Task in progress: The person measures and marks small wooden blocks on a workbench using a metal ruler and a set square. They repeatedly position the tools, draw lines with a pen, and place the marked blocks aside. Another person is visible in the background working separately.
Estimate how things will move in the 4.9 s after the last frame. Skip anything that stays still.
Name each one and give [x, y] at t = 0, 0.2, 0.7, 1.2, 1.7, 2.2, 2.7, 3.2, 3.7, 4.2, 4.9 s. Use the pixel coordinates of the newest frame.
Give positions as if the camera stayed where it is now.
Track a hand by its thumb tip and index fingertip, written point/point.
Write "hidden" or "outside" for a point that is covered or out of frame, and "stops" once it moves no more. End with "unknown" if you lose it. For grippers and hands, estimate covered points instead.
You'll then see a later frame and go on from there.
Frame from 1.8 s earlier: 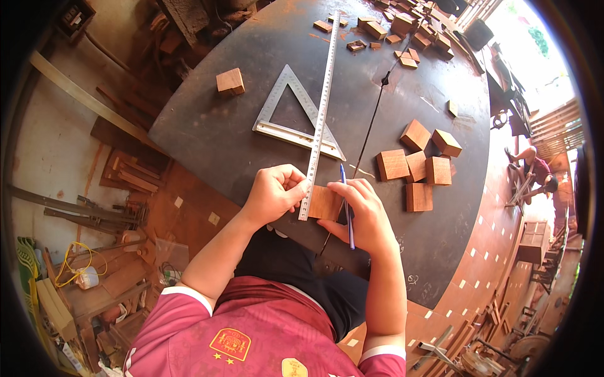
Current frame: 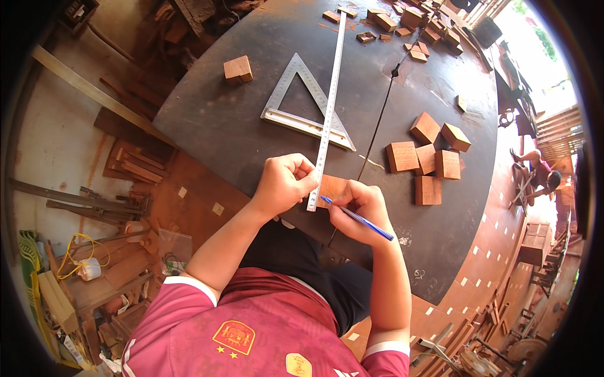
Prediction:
blue ballpoint pen: [357, 218] [358, 216] [356, 214] [363, 214] [368, 209] [365, 211] [366, 210] [366, 210] [361, 212] [359, 204] [360, 203]
right hand: [332, 206]/[342, 207] [331, 203]/[343, 205] [330, 202]/[341, 203] [335, 205]/[344, 205] [340, 196]/[346, 195] [339, 200]/[345, 202] [340, 200]/[343, 198] [340, 201]/[343, 198] [336, 197]/[344, 200] [336, 191]/[344, 193] [336, 191]/[347, 194]

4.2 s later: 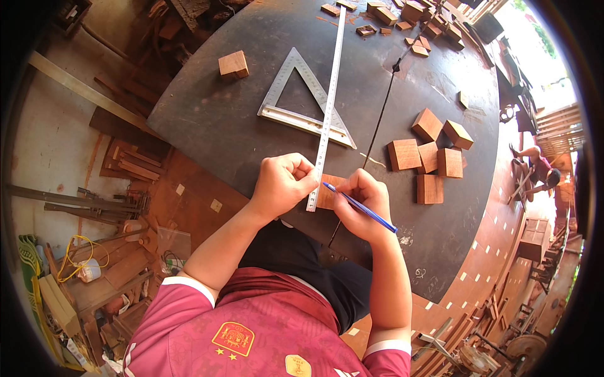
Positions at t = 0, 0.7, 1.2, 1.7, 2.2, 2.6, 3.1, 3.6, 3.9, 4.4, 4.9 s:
long metal ruler: [329, 107] [330, 108] [330, 108] [297, 96] [228, 78] [261, 72] stops
triangular metal set square: [302, 104] [302, 104] [302, 104] [302, 104] [302, 104] [302, 104] [302, 100] [289, 70] [204, 77] [294, 180] [296, 187]
blue ballpoint pen: [360, 206] [361, 206] [358, 207] [394, 195] [353, 200] [359, 196] [356, 196] [357, 196] [356, 194] [358, 188] [352, 185]
small wooden block: [331, 191] [331, 191] [331, 191] [331, 191] [335, 193] [339, 189] [336, 191] [337, 189] [337, 186] [339, 180] [337, 177]
left hand: [316, 173]/[312, 176] [317, 173]/[312, 177] [316, 173]/[312, 177] [286, 161]/[285, 167] [213, 130]/[206, 129] [302, 100]/[287, 85] [276, 89]/[269, 81] [259, 52]/[252, 45] [167, 70]/[170, 67] [276, 148]/[276, 152] [280, 152]/[279, 157]
right hand: [336, 193]/[344, 195] [336, 193]/[347, 196] [335, 193]/[344, 197] [368, 174]/[370, 177] [328, 212]/[345, 177] [331, 215]/[352, 172] [329, 216]/[348, 172] [333, 211]/[350, 174] [332, 207]/[350, 172] [338, 200]/[353, 165] [335, 197]/[350, 159]

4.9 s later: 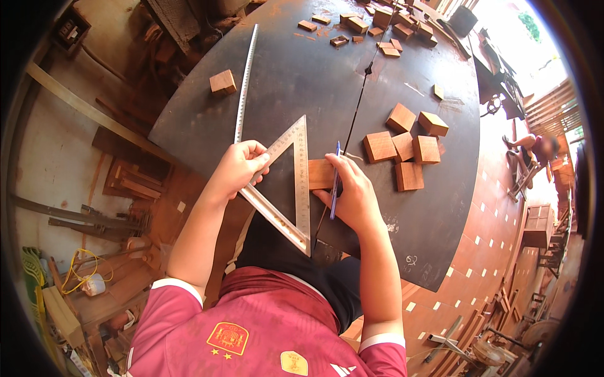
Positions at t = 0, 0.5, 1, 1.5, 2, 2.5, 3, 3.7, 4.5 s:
triangular metal set square: [284, 187] [280, 183] [279, 179] [280, 177] [274, 166] [278, 171] [276, 173] [286, 177] [287, 182]
blue ballpoint pen: [335, 181] [328, 179] [328, 177] [328, 175] [316, 164] [312, 162] [318, 166] [350, 182] [377, 172]
small wooden block: [321, 174] [316, 174] [316, 172] [320, 171] [313, 162] [309, 161] [314, 164] [323, 178] [323, 177]
left hand: [269, 156]/[268, 161] [260, 151]/[260, 154] [260, 147]/[260, 151] [259, 144]/[259, 147] [256, 135]/[252, 145] [254, 146]/[246, 158] [242, 147]/[238, 164] [258, 154]/[255, 176] [258, 158]/[256, 180]
right hand: [321, 194]/[331, 157] [315, 194]/[325, 159] [314, 192]/[324, 158] [300, 191]/[326, 154] [293, 183]/[319, 155] [289, 184]/[316, 153] [295, 183]/[320, 156] [339, 187]/[337, 159] [352, 166]/[348, 160]

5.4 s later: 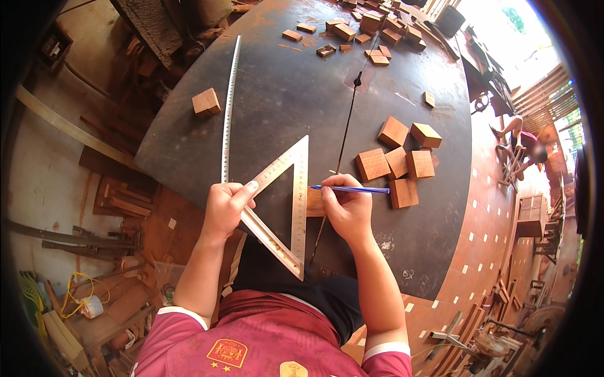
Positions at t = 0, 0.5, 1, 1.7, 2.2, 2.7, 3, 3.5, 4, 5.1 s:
blue ballpoint pen: [350, 188] [348, 190] [345, 193] [345, 196] [344, 196] [355, 209] [370, 193] [358, 194] [356, 195] [355, 203]
left hand: [254, 184]/[251, 206] [254, 184]/[252, 206] [254, 184]/[251, 207] [255, 184]/[251, 207] [255, 183]/[251, 207] [256, 184]/[251, 208] [260, 185]/[257, 209] [263, 183]/[260, 204] stops
right hand: [323, 187]/[323, 185] [321, 188]/[321, 185] [319, 188]/[319, 186] [320, 190]/[319, 187] [319, 190]/[320, 187] [330, 216]/[328, 217] [342, 191]/[341, 189] [331, 191]/[331, 187] [330, 189]/[329, 187] [331, 208]/[328, 206]

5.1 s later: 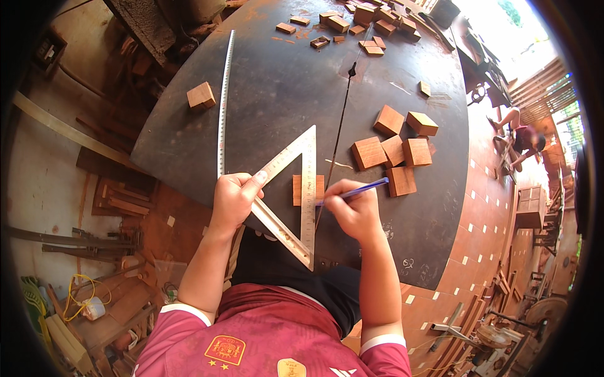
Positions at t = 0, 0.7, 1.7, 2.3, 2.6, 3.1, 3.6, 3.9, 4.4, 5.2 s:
triangular metal set square: [292, 198] [235, 170] [271, 153] [271, 153] [271, 153] [271, 153] [271, 153] [271, 153] [271, 154] [264, 169]
blue ballpoint pen: [353, 192] [351, 192] [361, 193] [363, 195] [407, 185] [399, 178] [378, 195] [387, 192] [390, 184] [369, 187]
small wooden block: [309, 190] [309, 190] [317, 177] [177, 123] [179, 127] [182, 126] [169, 123] stops
small wooden block: [402, 181] [402, 181] [402, 181] [402, 181] [404, 177] [398, 174] [355, 184] [362, 195] [366, 178] [350, 179]
left hand: [262, 173]/[258, 197] [204, 147]/[203, 168] [321, 194]/[308, 155] [193, 124]/[166, 120] [194, 132]/[162, 123] [186, 137]/[169, 121] [284, 197]/[276, 164] [265, 159]/[256, 137] [251, 141]/[243, 125] [225, 120]/[222, 109]
right hand: [328, 197]/[325, 195] [325, 197]/[337, 167] [329, 196]/[339, 172] [346, 174]/[352, 171] [393, 170]/[410, 165] [387, 172]/[413, 165] [359, 176]/[368, 166] [383, 174]/[364, 171] [380, 181]/[363, 159] [345, 185]/[357, 160]

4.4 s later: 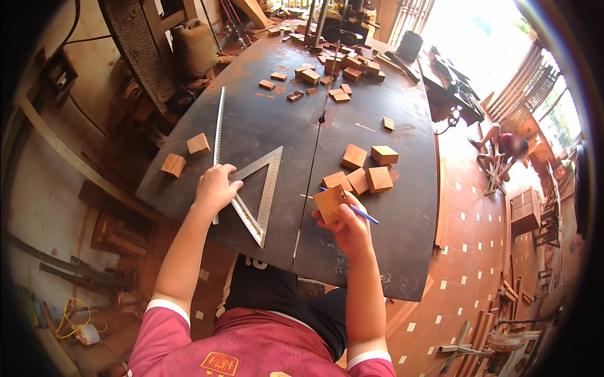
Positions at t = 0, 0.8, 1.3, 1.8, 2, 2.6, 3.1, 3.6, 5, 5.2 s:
long metal ruler: [217, 153] [217, 153] [219, 155] [222, 158] [219, 156] [252, 152] [266, 149] [261, 153] [278, 154] [278, 158]
blue ballpoint pen: [353, 207] [338, 213] [326, 220] [307, 239] [295, 239] [317, 231] [305, 227] stops
small wooden block: [331, 205] [321, 208] [310, 217] [289, 237] [279, 235] [282, 226] [286, 226] [288, 229] [289, 234] [289, 234]
left hand: [240, 183]/[233, 170] [218, 164]/[216, 156] [220, 187]/[210, 181] [223, 185]/[216, 180] [219, 183]/[217, 179] [249, 198]/[247, 193] [265, 197]/[263, 192] [262, 199]/[260, 194] [278, 189]/[275, 186] [278, 191]/[276, 188]
right hand: [342, 204]/[330, 190] [317, 214]/[326, 192] [308, 224]/[309, 202] [295, 245]/[287, 226] [282, 244]/[275, 224] [293, 237]/[301, 216] [293, 241]/[292, 211] [286, 248]/[293, 209] [290, 252]/[293, 220] [290, 252]/[293, 221]

